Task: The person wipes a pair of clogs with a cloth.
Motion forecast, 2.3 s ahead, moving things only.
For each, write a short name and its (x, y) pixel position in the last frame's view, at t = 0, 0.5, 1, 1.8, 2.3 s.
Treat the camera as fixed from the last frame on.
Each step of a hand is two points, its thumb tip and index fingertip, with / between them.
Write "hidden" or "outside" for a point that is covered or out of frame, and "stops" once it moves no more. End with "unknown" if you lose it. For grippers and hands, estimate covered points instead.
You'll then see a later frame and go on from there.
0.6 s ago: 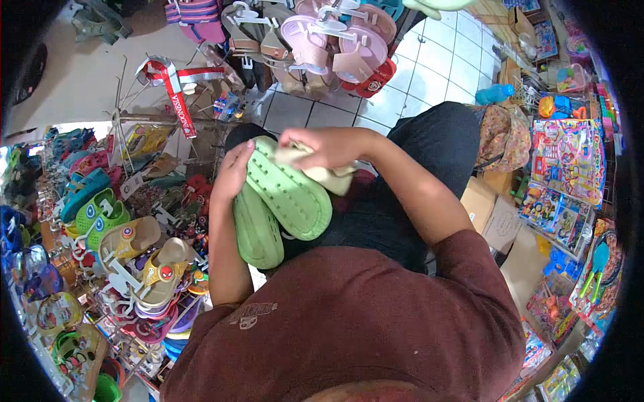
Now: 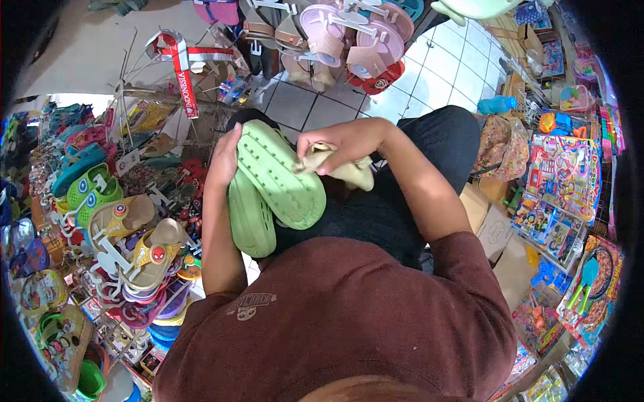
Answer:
pair of light green clogs: (272, 187) (273, 186) (275, 188) (284, 196) (281, 196)
cream cloth: (337, 166) (344, 158) (340, 160) (308, 134) (311, 137)
left hand: (236, 122)/(251, 129) (238, 121)/(254, 130) (244, 122)/(259, 131) (267, 132)/(266, 146) (265, 131)/(269, 143)
right hand: (318, 174)/(298, 160) (328, 167)/(309, 154) (322, 170)/(307, 161) (299, 142)/(282, 128) (295, 140)/(282, 127)

